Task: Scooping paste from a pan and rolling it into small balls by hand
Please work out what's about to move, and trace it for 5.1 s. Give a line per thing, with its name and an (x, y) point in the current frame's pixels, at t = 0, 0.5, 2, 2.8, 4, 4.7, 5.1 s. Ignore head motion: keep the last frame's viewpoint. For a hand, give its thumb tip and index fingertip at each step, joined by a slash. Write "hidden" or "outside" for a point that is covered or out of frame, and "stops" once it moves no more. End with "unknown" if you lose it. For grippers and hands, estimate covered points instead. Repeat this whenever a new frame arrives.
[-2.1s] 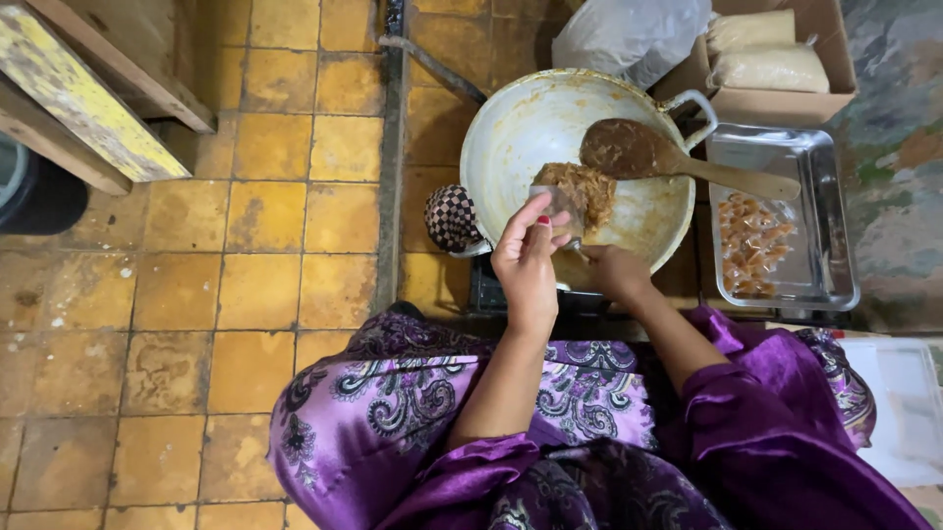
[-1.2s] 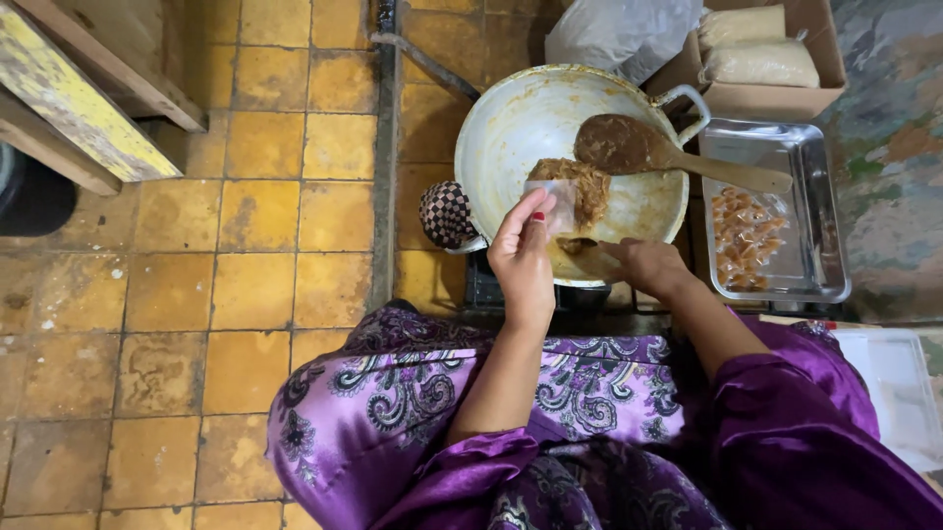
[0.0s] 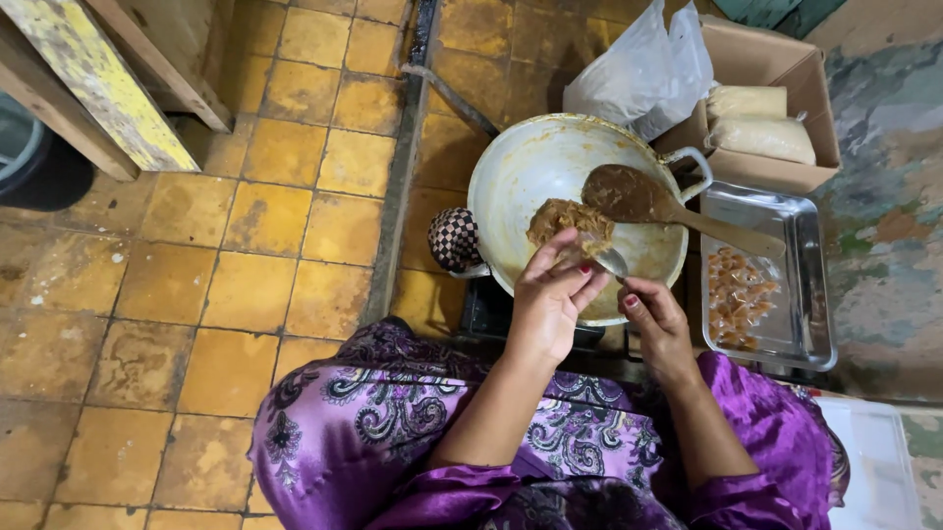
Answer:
small metal spoon: (617, 269) (624, 282) (600, 277) (613, 283) stops
clear plastic wrapper for a paste ball: (584, 250) (595, 262) (578, 250) (622, 294) (638, 295) (644, 323) (674, 350)
left hand: (587, 267)/(572, 230) (590, 276)/(576, 233) (560, 259)/(547, 232) (605, 287)/(612, 277) (640, 309)/(641, 277) (644, 321)/(644, 295) (670, 362)/(676, 331)
right hand: (632, 300)/(626, 278) (625, 306)/(624, 292) (610, 282)/(604, 267) (652, 307)/(639, 292) (660, 324)/(670, 317) (671, 331)/(678, 326) (696, 357)/(697, 299)

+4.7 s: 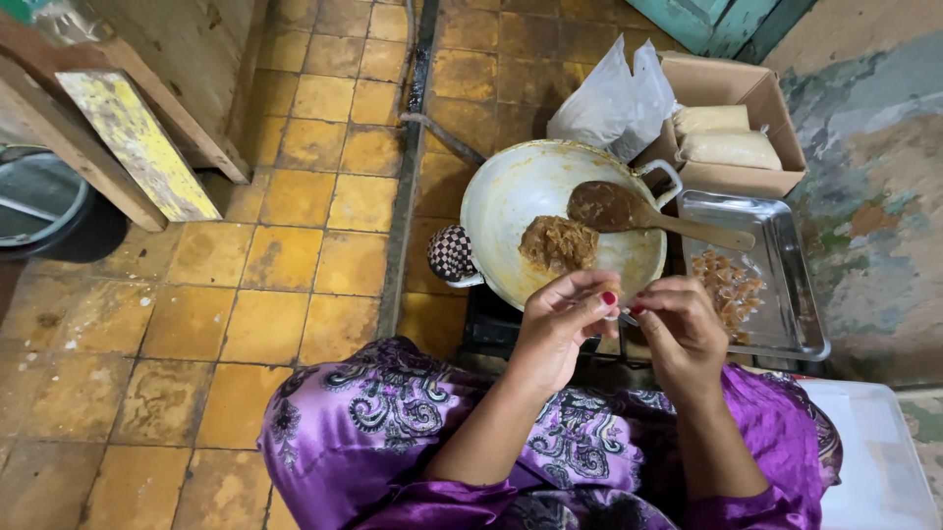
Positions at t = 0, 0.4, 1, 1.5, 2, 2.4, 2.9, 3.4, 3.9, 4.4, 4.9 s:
clear plastic wrapper for a paste ball: (613, 300) (638, 317) (633, 316) (624, 298) (620, 311) (603, 294) (598, 279) (600, 282) (611, 292) (614, 288) (609, 299)
left hand: (611, 297)/(612, 277) (632, 325)/(639, 302) (638, 324)/(643, 296) (611, 294)/(623, 277) (608, 297)/(617, 291) (591, 281)/(596, 280) (583, 272)/(587, 263) (587, 275)/(590, 263) (609, 289)/(612, 272) (610, 297)/(610, 283) (592, 286)/(587, 259)
right hand: (637, 305)/(642, 300) (655, 320)/(654, 272) (660, 319)/(610, 252) (643, 302)/(648, 297) (638, 299)/(628, 297) (617, 281)/(609, 283) (608, 291)/(608, 260) (613, 287)/(614, 267) (622, 297)/(622, 284) (624, 302)/(621, 293) (629, 292)/(615, 281)

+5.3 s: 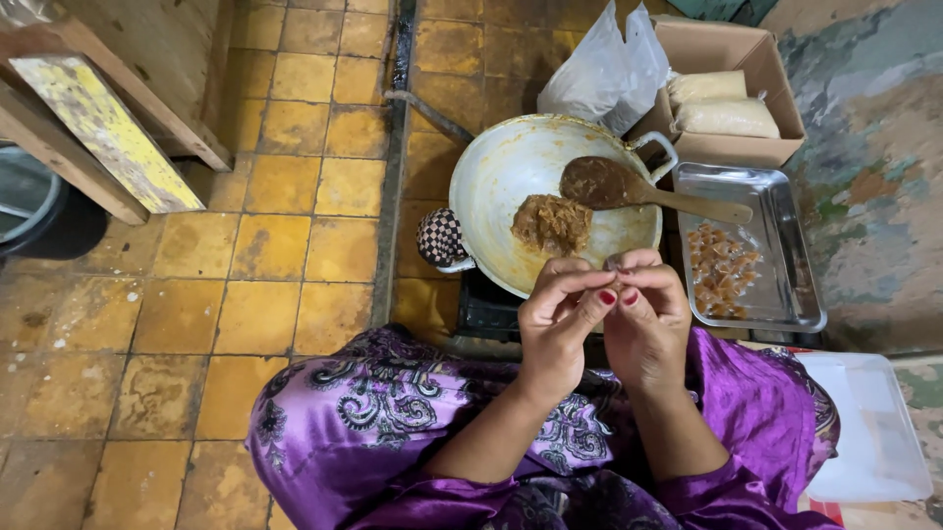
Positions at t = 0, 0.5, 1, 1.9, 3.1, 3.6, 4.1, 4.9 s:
clear plastic wrapper for a paste ball: (616, 277) (619, 282) (610, 283) (597, 275) (625, 288) (631, 294) (802, 243) hidden
left hand: (611, 292)/(610, 272) (612, 295)/(614, 282) (587, 276)/(594, 261) (582, 280)/(582, 256) (618, 294)/(618, 280) (626, 307)/(627, 295) (579, 280)/(579, 250) (546, 262)/(550, 250)
right hand: (623, 292)/(622, 283) (628, 298)/(623, 289) (625, 285)/(614, 267) (617, 269)/(609, 270) (634, 295)/(628, 289) (637, 309)/(632, 300) (811, 251)/(817, 246) (806, 381)/(810, 369)

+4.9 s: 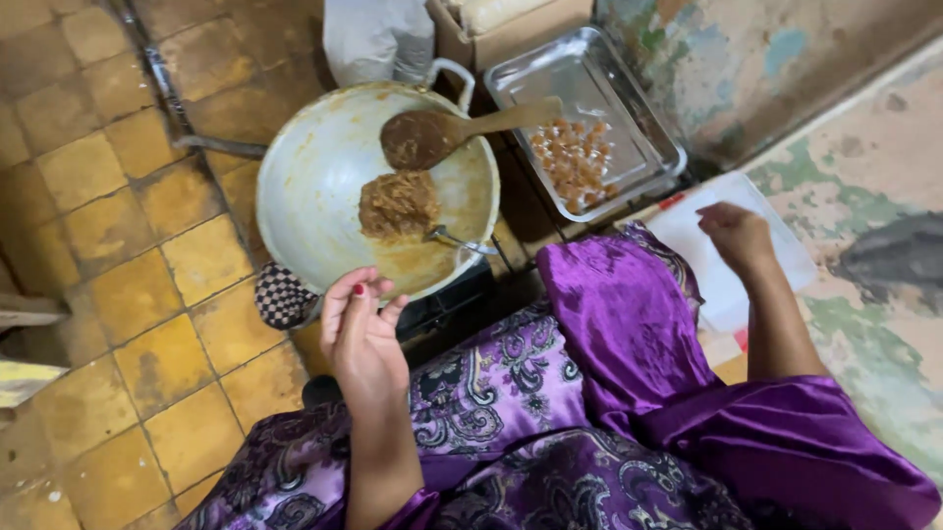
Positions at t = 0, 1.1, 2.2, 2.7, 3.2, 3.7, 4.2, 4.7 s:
small metal spoon: (460, 241) (460, 241) (460, 241) (460, 241) (449, 225) (424, 236) (431, 235) (421, 232)
clear plastic wrapper for a paste ball: hidden hidden (748, 205) (369, 264) (294, 262) stops
left hand: (361, 292)/(364, 273) (370, 299)/(372, 283) (430, 292)/(428, 278) (358, 273)/(365, 261) (284, 289)/(285, 279) (288, 280)/(291, 271) stops
right hand: (698, 221)/(697, 208) (685, 239)/(689, 228) (739, 212)/(752, 174) (438, 242)/(421, 207) (465, 233)/(454, 211) (426, 247)/(421, 231) (438, 248)/(435, 240) (433, 237)/(417, 234)

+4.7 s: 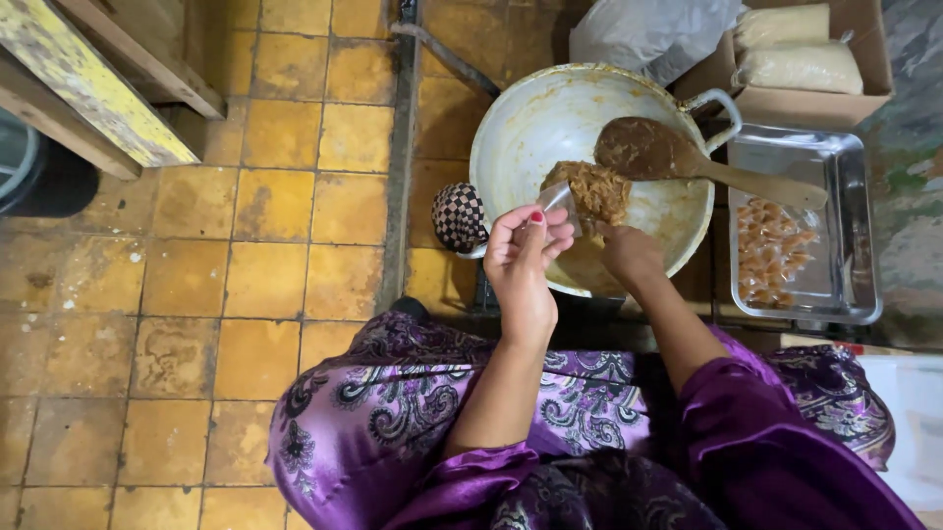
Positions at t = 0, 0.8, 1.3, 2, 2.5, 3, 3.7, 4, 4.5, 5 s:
small metal spoon: (597, 228) (598, 240) (595, 231) (591, 238) (597, 233) (598, 235) (596, 242) (592, 242) (586, 243) (654, 187)
clear plastic wrapper for a paste ball: (557, 205) (562, 203) (558, 205) (561, 208) (563, 208) (566, 206) (576, 212) (572, 213) (571, 216) (572, 207)
left hand: (535, 216)/(539, 208) (541, 214)/(542, 207) (539, 216)/(543, 209) (543, 216)/(546, 208) (546, 216)/(548, 209) (550, 215)/(552, 207) (563, 221)/(545, 194) (562, 224)/(566, 203) (559, 223)/(563, 200) (559, 228)/(551, 197)
right hand: (611, 241)/(593, 228) (600, 253)/(601, 253) (609, 245)/(595, 237) (609, 252)/(590, 242) (618, 253)/(608, 237) (620, 252)/(609, 247) (604, 265)/(602, 248) (601, 267)/(600, 251) (596, 266)/(597, 257) (672, 223)/(665, 196)

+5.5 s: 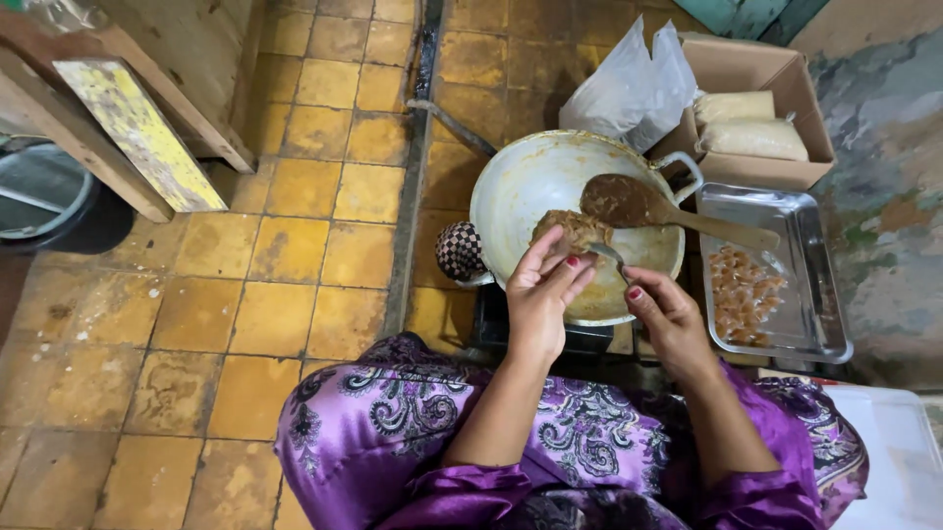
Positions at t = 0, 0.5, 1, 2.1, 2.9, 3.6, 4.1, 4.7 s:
small metal spoon: (613, 258) (615, 275) (620, 280) (608, 281) hidden hidden hidden (608, 298)
clear plastic wrapper for a paste ball: (575, 255) (585, 262) (588, 261) (573, 251) (601, 273) (623, 287) (626, 303) (673, 354)
left hand: (576, 261)/(559, 228) (584, 273)/(567, 234) (582, 276)/(564, 236) (558, 256)/(544, 230) (581, 269)/(583, 255) (604, 298)/(611, 264) (624, 309)/(629, 284) (667, 352)/(669, 327)
right hand: (631, 291)/(625, 266) (633, 301)/(627, 280) (632, 304)/(629, 285) (622, 296)/(618, 288) (622, 291)/(620, 273) (654, 301)/(632, 274) (649, 335)/(659, 312) (674, 316)/(667, 313)

